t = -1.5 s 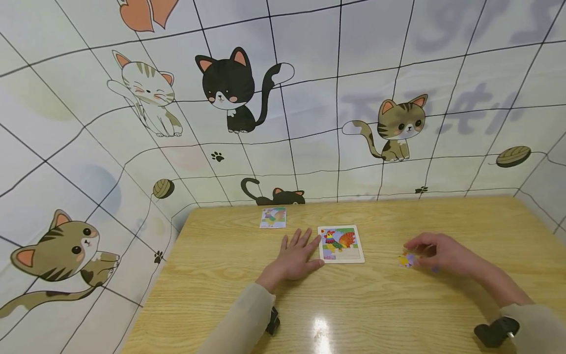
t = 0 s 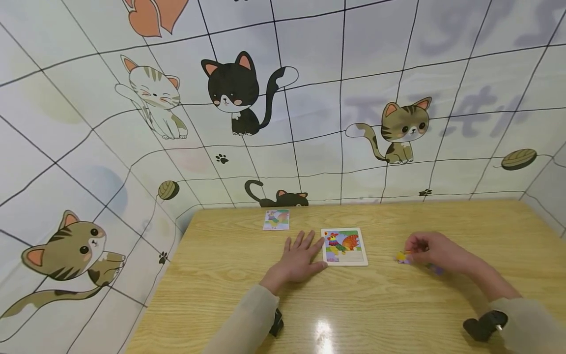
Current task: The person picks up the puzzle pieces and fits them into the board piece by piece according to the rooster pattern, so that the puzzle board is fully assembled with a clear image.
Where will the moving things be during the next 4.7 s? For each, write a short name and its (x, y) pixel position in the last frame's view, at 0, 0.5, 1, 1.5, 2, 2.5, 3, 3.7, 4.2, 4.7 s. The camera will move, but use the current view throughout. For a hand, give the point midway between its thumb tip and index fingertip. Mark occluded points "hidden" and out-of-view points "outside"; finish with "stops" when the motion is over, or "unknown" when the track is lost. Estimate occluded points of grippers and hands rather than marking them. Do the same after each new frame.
yellow and lavender puzzle piece: (404, 259) (364, 250) (346, 255) stops
right hand: (410, 255) (372, 249) (353, 254) (350, 255) (350, 255) (349, 256) (347, 257) (348, 259) (385, 250) (430, 254)

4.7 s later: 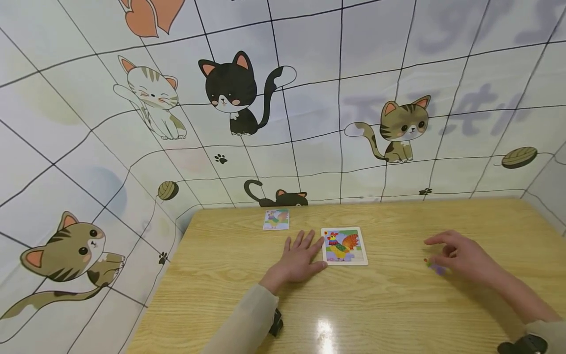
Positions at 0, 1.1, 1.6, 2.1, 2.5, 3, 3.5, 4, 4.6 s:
green and purple puzzle piece: (435, 266) (436, 265) (435, 265) (433, 265) (434, 263) (424, 264) (390, 258) (361, 254) (355, 254)
right hand: (430, 254) (436, 265) (435, 265) (431, 263) (432, 265) (423, 259) (392, 252) (365, 248) (359, 251)

